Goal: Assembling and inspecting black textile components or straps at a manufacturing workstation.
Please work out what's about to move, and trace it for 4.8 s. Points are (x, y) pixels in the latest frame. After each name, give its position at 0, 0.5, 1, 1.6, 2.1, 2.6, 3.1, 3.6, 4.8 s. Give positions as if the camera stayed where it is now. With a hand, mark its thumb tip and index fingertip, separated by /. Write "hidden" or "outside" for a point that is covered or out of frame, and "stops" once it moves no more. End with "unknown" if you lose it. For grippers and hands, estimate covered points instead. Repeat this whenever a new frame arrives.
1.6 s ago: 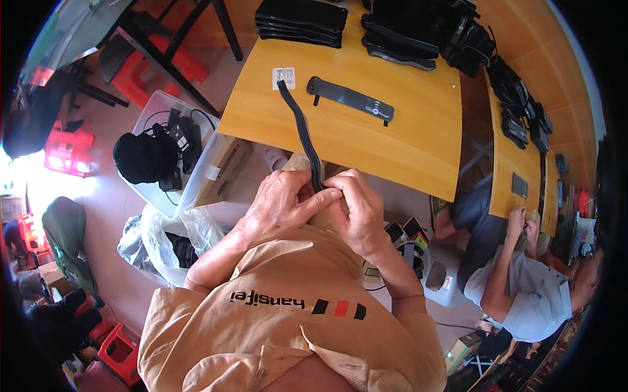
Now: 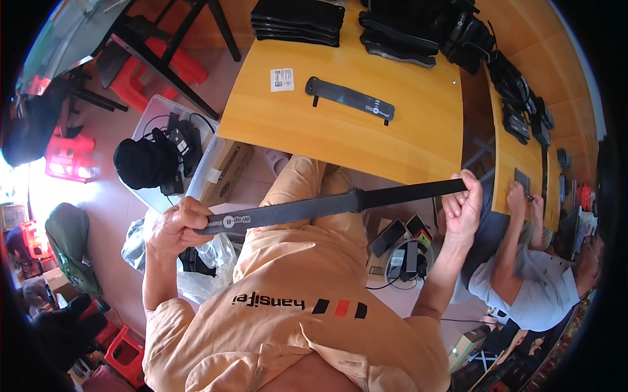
thin stack of black hook-and-loop straps: (275, 214) (220, 120) (253, 99) stops
single black hook-and-loop strap: (410, 192) (462, 202) (415, 203) (356, 165) (357, 151) (347, 116) stops
left hand: (204, 220)/(185, 232) (198, 146)/(195, 169) (246, 137)/(248, 158) (325, 162)/(326, 162) (341, 158)/(339, 155) (315, 103)/(311, 104) (312, 97)/(307, 95) (308, 96)/(303, 95) (307, 94)/(301, 95)
right hand: (466, 172)/(459, 177) (501, 191)/(497, 197) (457, 205)/(456, 201) (401, 164)/(400, 155) (395, 151)/(394, 147) (390, 129)/(392, 126) (390, 123)/(391, 121) stops

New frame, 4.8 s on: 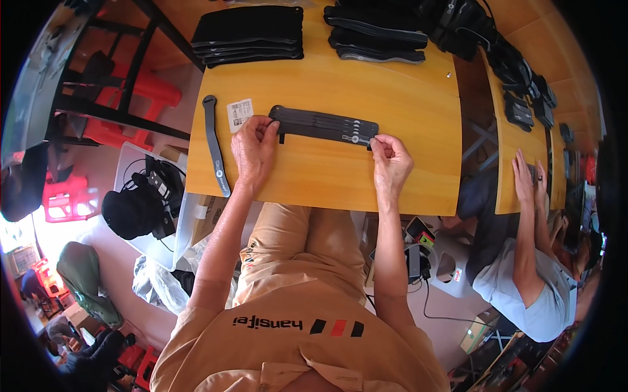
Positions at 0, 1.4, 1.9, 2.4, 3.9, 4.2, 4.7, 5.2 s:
thin stack of black hook-and-loop straps: (213, 146) (213, 146) (213, 146) (213, 146) (213, 146) (213, 146) (213, 146) (198, 166)
left hand: (276, 123)/(269, 124) (275, 122)/(268, 123) (276, 121)/(267, 123) (278, 118)/(268, 120) (348, 155)/(345, 116) (338, 151)/(337, 116) (262, 133)/(228, 109) (217, 166)/(208, 166)
right hand: (373, 140)/(377, 138) (372, 139)/(376, 137) (372, 138)/(376, 137) (382, 137)/(383, 134) (372, 142)/(373, 135) (353, 143)/(358, 127) (362, 140)/(367, 123) (377, 148)/(378, 138)

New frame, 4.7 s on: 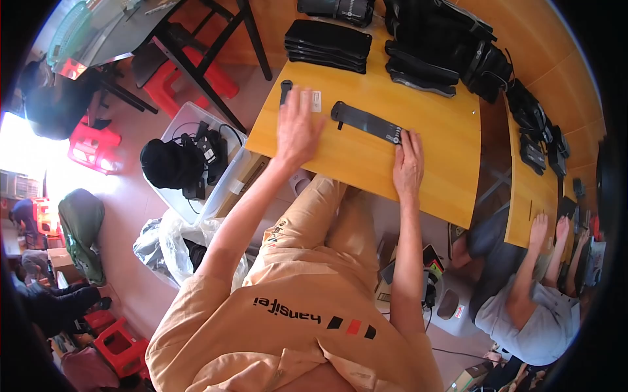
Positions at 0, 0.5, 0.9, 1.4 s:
thin stack of black hook-and-loop straps: (285, 94) (265, 127) (311, 155) (316, 151)
left hand: (324, 119)/(301, 92) (276, 136)/(266, 137) (331, 161)/(329, 165) (339, 186)/(345, 183)
right hand: (399, 147)/(405, 134) (412, 151)/(414, 144) (336, 201)/(337, 192) (351, 202)/(350, 195)

